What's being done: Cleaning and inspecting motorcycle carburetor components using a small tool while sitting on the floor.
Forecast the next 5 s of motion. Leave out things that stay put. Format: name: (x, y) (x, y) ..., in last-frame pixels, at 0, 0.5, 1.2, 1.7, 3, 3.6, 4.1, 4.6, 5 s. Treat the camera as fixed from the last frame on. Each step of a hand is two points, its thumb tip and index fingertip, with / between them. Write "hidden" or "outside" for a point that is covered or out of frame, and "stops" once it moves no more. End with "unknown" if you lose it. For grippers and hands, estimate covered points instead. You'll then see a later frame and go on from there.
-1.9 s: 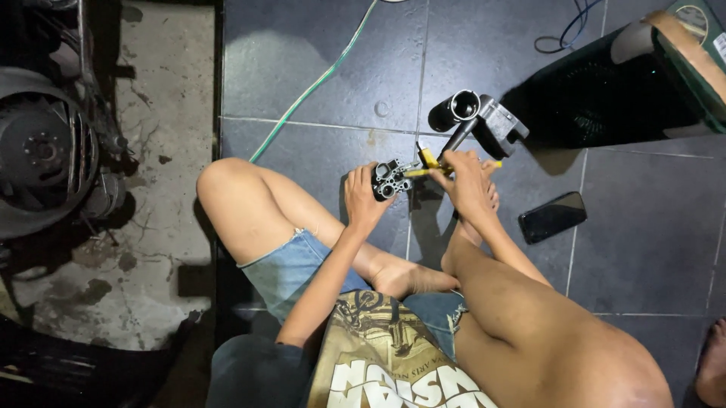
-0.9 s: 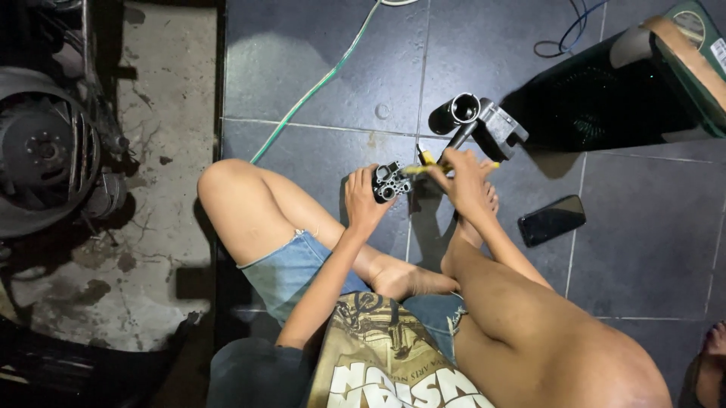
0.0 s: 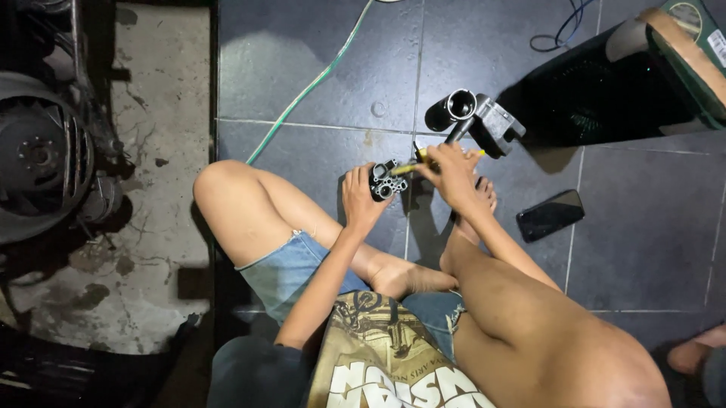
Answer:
yellow-handled small brush: (438, 162) (451, 153) (437, 155) (456, 144) (444, 151) (448, 154) (441, 155) (461, 145) (434, 160)
right hand: (416, 168)/(429, 164) (424, 156)/(440, 154) (416, 164)/(425, 160) (434, 149)/(442, 148) (422, 159)/(431, 153) (423, 160)/(433, 158) (418, 162)/(428, 160) (433, 150)/(444, 149) (411, 163)/(424, 161)

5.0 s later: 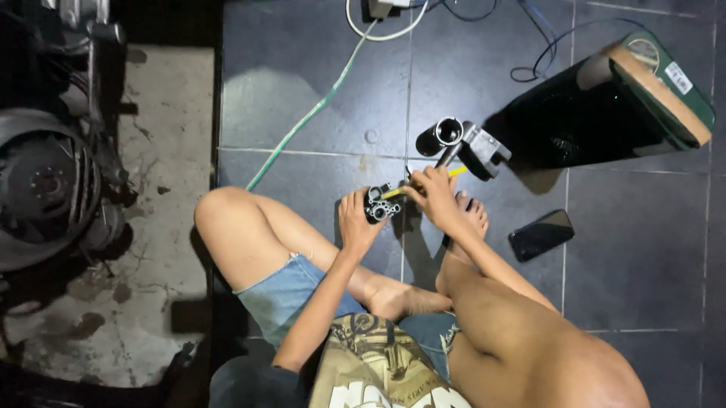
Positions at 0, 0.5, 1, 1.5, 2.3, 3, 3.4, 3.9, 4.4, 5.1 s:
yellow-handled small brush: (424, 184) (434, 176) (443, 169) (424, 177) (422, 181) (415, 185) (437, 174) (431, 182) (425, 184) (441, 175)
right hand: (403, 187)/(415, 185) (409, 178)/(420, 180) (420, 173)/(429, 170) (404, 183)/(412, 184) (398, 185)/(410, 186) (390, 191)/(403, 189) (414, 174)/(426, 177) (410, 184)/(421, 185) (405, 187)/(415, 187) (418, 173)/(428, 174)

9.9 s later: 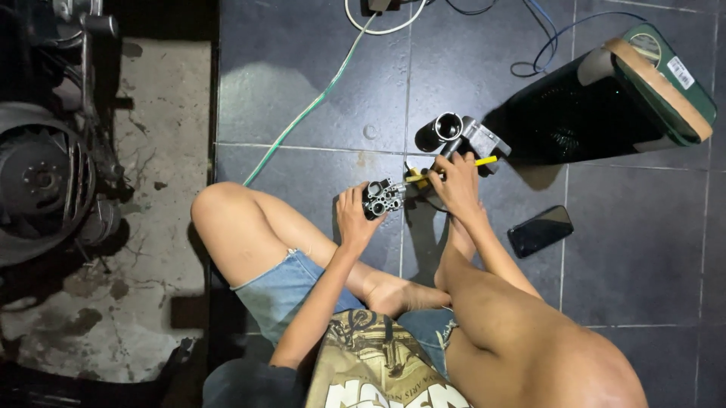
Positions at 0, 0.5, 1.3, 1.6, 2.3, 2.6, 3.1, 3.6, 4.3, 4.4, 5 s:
yellow-handled small brush: (450, 170) (444, 176) (436, 174) (436, 179) (419, 189) (432, 181) (445, 176) (437, 182) (440, 175) (434, 182) (435, 188)
right hand: (427, 173)/(438, 174) (423, 179)/(431, 178) (413, 180)/(424, 177) (415, 184)/(423, 173) (405, 197)/(402, 190) (411, 184)/(420, 174) (419, 178)/(431, 177) (412, 186)/(422, 185) (415, 178)/(427, 177) (409, 186)/(421, 188) (414, 193)/(424, 191)

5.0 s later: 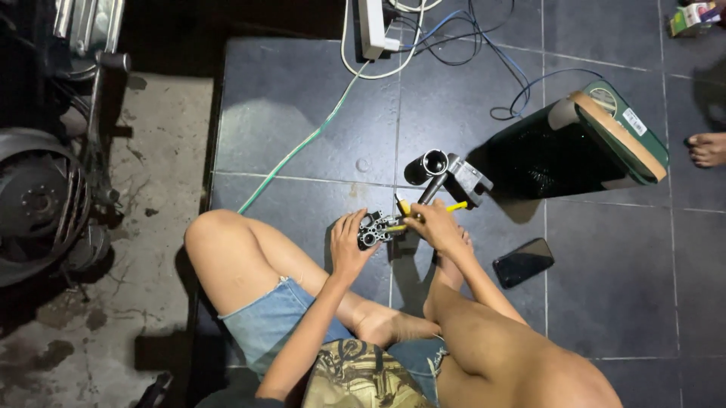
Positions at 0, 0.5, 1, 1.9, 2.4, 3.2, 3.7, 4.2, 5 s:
yellow-handled small brush: (427, 218) (430, 207) (437, 202) (431, 207) (432, 204) (424, 218) (426, 225) (439, 216) (439, 218)
right hand: (407, 222)/(416, 220) (409, 210)/(416, 208) (413, 204)/(424, 203) (408, 208)/(417, 209) (409, 205)/(418, 204) (402, 225)/(410, 222) (407, 227)/(415, 227) (416, 214)/(420, 213) (416, 217)/(424, 217)

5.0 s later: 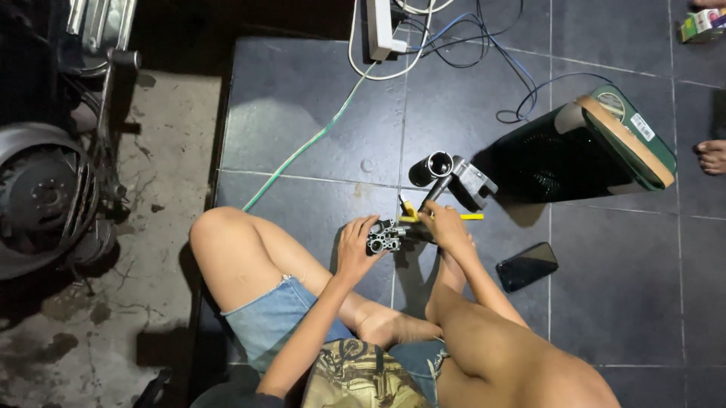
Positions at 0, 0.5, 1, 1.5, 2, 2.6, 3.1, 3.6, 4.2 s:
yellow-handled small brush: (441, 218) (438, 226) (442, 230) (440, 228) (443, 223) (439, 237) stops
right hand: (418, 216)/(426, 217) (415, 223)/(423, 224) (418, 225)/(429, 229) (416, 225)/(423, 228) (421, 220)/(427, 219) (417, 230)/(420, 227) (421, 226)/(429, 226) (418, 230)/(422, 228) (419, 223)/(422, 234)

